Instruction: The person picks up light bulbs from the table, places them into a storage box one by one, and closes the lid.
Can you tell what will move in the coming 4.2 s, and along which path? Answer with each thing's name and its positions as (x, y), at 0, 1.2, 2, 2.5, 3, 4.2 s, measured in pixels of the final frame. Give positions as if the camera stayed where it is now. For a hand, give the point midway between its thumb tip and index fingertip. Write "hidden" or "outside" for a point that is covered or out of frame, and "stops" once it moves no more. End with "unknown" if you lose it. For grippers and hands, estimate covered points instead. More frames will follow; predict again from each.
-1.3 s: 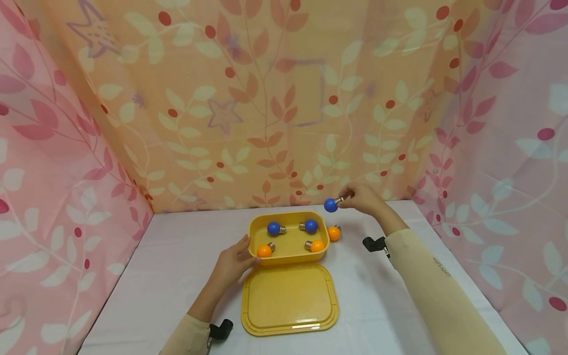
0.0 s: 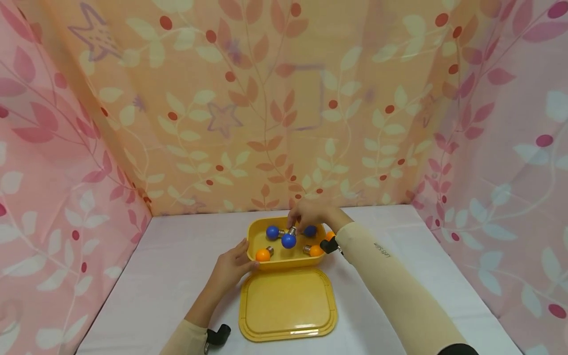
blue light bulb: (289, 240) (292, 254) stops
right hand: (290, 233) (281, 245) (300, 229) (320, 225) (332, 229) (331, 238)

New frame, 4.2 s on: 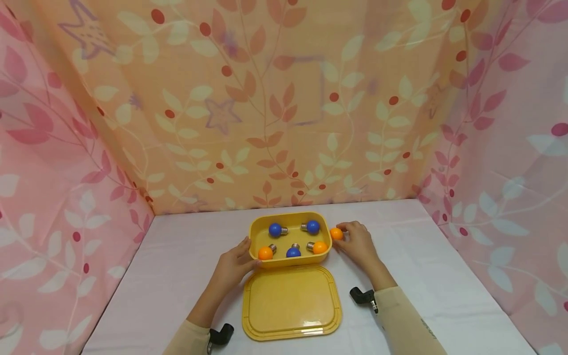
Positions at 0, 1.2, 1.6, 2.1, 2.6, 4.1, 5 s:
orange light bulb: (337, 234) (342, 230) (343, 226) (339, 218) (328, 213) (287, 232) (282, 238)
right hand: (335, 235) (343, 231) (345, 226) (340, 218) (328, 214) (285, 230) (280, 236)

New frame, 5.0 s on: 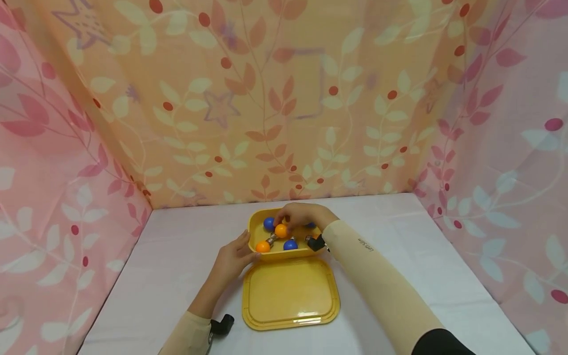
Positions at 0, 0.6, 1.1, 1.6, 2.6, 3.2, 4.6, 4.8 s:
right hand: (279, 230) (285, 223) (296, 223) (308, 231) (336, 254) (335, 277) stops

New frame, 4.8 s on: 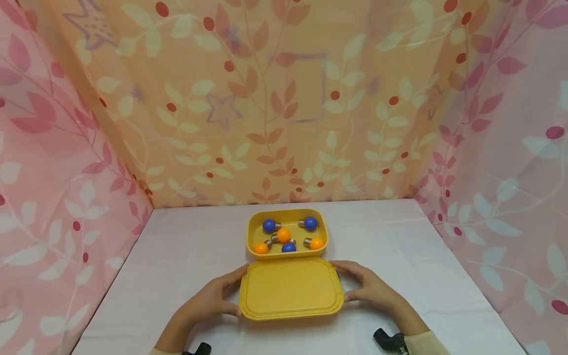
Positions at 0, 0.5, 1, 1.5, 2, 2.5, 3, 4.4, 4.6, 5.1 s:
yellow box lid: (291, 289) (293, 282) (295, 279) (296, 275) (292, 260) (289, 244) (288, 228) stops
left hand: (245, 289) (244, 281) (244, 278) (244, 272) (241, 261) (244, 254) (245, 244) stops
right hand: (335, 282) (338, 275) (341, 268) (341, 264) (338, 257) (335, 247) (333, 236) (327, 235) stops

